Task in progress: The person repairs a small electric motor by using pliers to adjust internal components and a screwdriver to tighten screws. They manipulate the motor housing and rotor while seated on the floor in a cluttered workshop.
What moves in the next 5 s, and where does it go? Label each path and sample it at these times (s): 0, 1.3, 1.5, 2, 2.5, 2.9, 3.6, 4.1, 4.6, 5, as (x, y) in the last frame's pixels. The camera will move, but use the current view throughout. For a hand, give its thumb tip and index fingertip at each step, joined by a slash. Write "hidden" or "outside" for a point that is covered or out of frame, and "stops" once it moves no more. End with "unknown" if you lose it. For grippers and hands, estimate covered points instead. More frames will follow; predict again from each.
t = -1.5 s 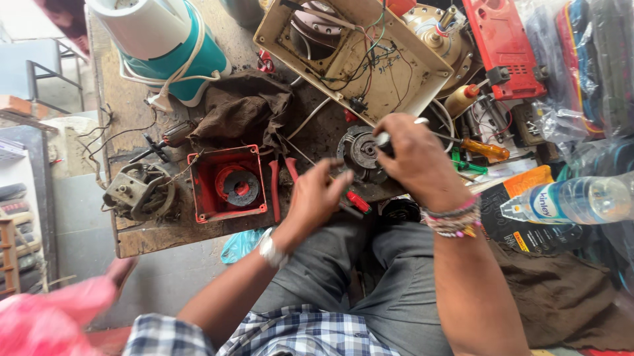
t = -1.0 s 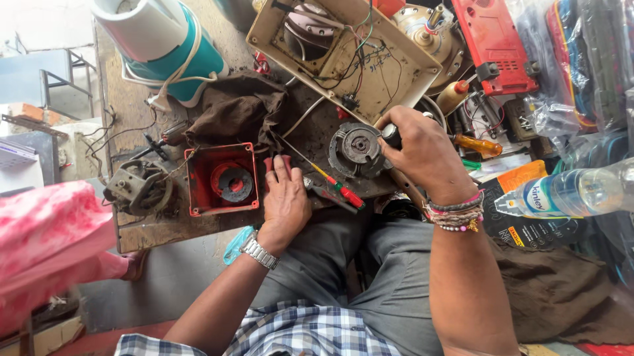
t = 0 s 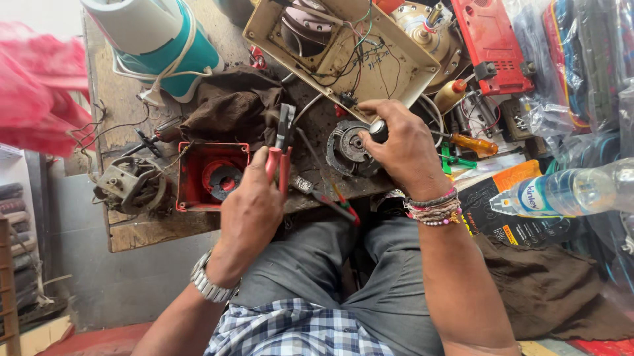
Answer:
red-handled pliers: (280, 150) (323, 197) (334, 195) (337, 193) (336, 193) (340, 195) (317, 201) (308, 193) (316, 191) (323, 211)
screwdriver with black and amber handle: (379, 132) (450, 111) (445, 115) (437, 141) (402, 116) (404, 110) (415, 112) (411, 117) (400, 116) (427, 109)
left hand: (273, 179)/(263, 148) (305, 237)/(332, 206) (314, 234)/(344, 205) (331, 221)/(340, 204) (330, 218)/(342, 202) (333, 223)/(344, 204) (313, 230)/(321, 210) (296, 224)/(315, 196) (305, 225)/(323, 194) (313, 246)/(330, 216)
right hand: (361, 137)/(365, 111) (417, 105)/(439, 89) (409, 103)/(430, 83) (485, 121)/(461, 118) (431, 108)/(431, 83) (382, 116)/(427, 69) (391, 114)/(452, 70) (384, 122)/(442, 82) (378, 125)/(412, 80) (398, 116)/(454, 77)

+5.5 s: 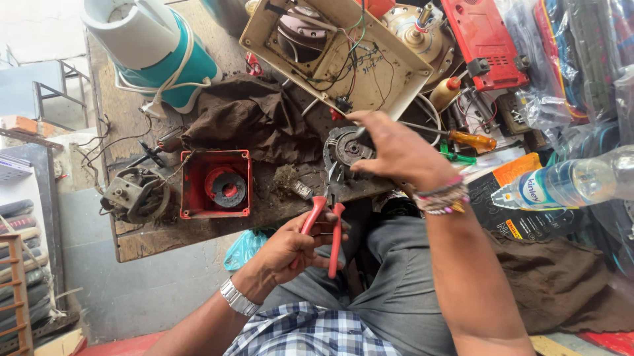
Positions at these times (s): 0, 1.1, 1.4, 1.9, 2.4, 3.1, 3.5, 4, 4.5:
screwdriver with black and amber handle: (365, 134) (347, 147) (349, 144) (355, 130) (363, 128) (383, 128) (387, 121) (380, 122) (342, 127)
round grey metal motor housing: (349, 151) (328, 160) (328, 159) (340, 154) (346, 152) (350, 155) (350, 155) (350, 155) (344, 155)
left hand: (318, 246)/(335, 217) (306, 251)/(330, 217) (301, 248)/(323, 216) (311, 243)/(331, 208) (316, 236)/(335, 206) (329, 244)/(340, 213) stops
right hand: (354, 169)/(351, 113) (322, 155)/(362, 144) (330, 155)/(347, 132) (346, 152)/(351, 129) (349, 150)/(361, 127) (418, 119)/(406, 97) (406, 120)/(416, 87) (385, 120)/(401, 92) (341, 128)/(337, 111)

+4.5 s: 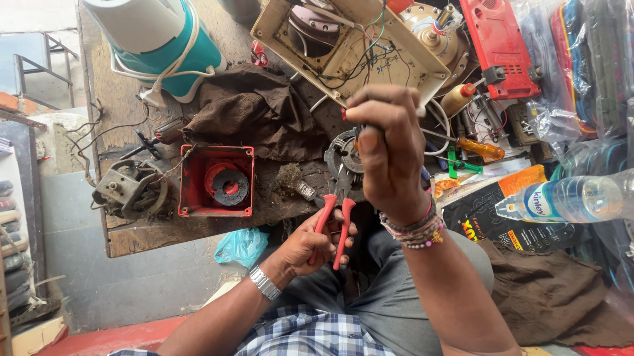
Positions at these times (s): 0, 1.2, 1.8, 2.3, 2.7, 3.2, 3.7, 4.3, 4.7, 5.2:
screwdriver with black and amber handle: (365, 135) (397, 118) (379, 121) (397, 118) (394, 119) (408, 124) (398, 120) (389, 117) (380, 112) (381, 127)
left hand: (328, 249)/(341, 216) (317, 242)/(341, 208) (325, 246)/(346, 211) (326, 246)/(341, 214) (327, 246)/(343, 215) (325, 244)/(340, 211) (321, 244)/(345, 208) (328, 246)/(341, 213) stops
right hand: (364, 137)/(359, 118) (390, 116)/(375, 107) (388, 98)/(374, 93) (386, 114)/(375, 106) (373, 105)/(379, 101) (386, 111)/(397, 99) (369, 101)/(377, 104) (375, 99)/(377, 102) (372, 89)/(366, 82) (365, 136)/(357, 127)

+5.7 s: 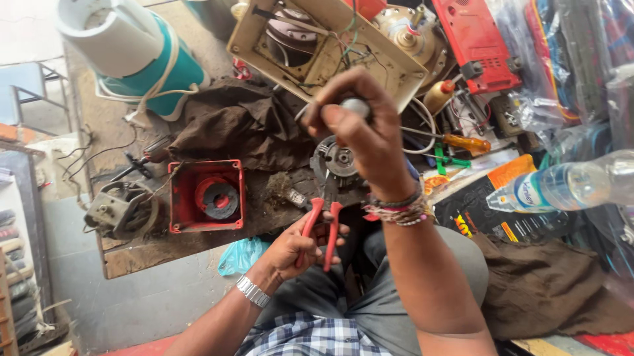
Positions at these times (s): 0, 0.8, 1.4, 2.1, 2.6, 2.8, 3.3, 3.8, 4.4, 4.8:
red-handled pliers: (326, 213) (326, 214) (326, 214) (326, 213) (328, 212) (329, 214) (328, 213) (328, 216) (289, 194) (274, 151)
screwdriver with black and amber handle: (352, 114) (344, 134) (357, 129) (368, 124) (349, 135) (347, 131) (356, 134) (360, 136) (381, 128) (448, 143)
left hand: (314, 251)/(331, 215) (318, 254)/(330, 220) (317, 254)/(330, 219) (317, 253)/(330, 216) (316, 253)/(335, 216) (324, 254)/(335, 217) (322, 253)/(332, 218) (320, 257)/(333, 220) (299, 234)/(299, 213) (310, 189)/(283, 154)
right hand: (333, 108)/(329, 102) (349, 101)/(344, 101) (330, 109)/(328, 115) (349, 124)/(341, 135) (359, 92)/(349, 109) (350, 90)/(346, 89) (356, 121)/(345, 132) (337, 131)/(330, 141) (383, 92)/(395, 96) (465, 91)/(480, 107)

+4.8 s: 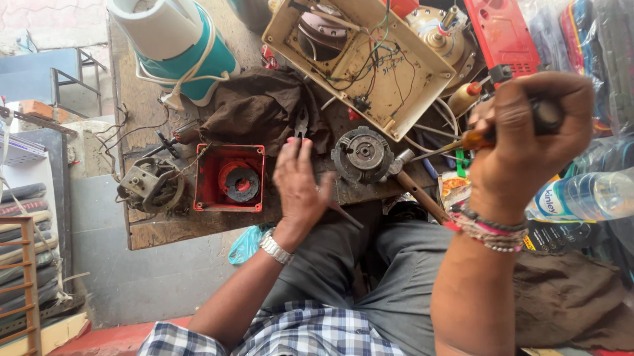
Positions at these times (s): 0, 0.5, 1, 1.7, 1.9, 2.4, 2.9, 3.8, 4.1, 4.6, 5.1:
red-handled pliers: (299, 138) (297, 151) stops
screwdriver with black and amber handle: (483, 136) (513, 124) (503, 122) (495, 126) (459, 143) (405, 143) (394, 146) (375, 133) (364, 130) (371, 132) (369, 134)
left hand: (332, 178)/(308, 141) (357, 155)/(333, 122) (332, 131)/(348, 134) (370, 188)/(348, 149) (370, 195)/(344, 155) (345, 155)/(338, 170) (346, 155)/(338, 168) stops
right hand: (509, 82)/(522, 101) (494, 88)/(512, 97) (474, 90)/(490, 103) (468, 97)/(481, 109) (494, 118)/(483, 121) (427, 135)/(425, 116) (406, 143)/(402, 129) (378, 117)/(379, 108) (356, 114)/(360, 114) (378, 98)/(373, 88) (353, 130)/(362, 112)

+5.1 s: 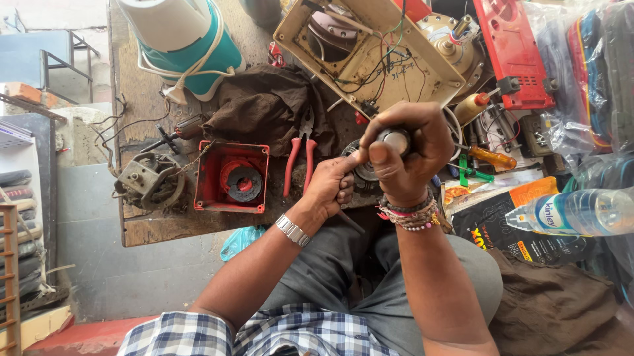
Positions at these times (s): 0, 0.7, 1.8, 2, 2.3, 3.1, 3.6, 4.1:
screwdriver with black and amber handle: (392, 142) (397, 141) (389, 134) (406, 141) (412, 135) (413, 135) (410, 141) (401, 142)
right hand: (377, 138)/(385, 119) (402, 114)/(404, 102) (409, 115)/(402, 107) (405, 134)/(409, 110) (405, 114)/(411, 105) (436, 106)/(433, 92) (404, 116)/(406, 107) (394, 154)/(393, 122)

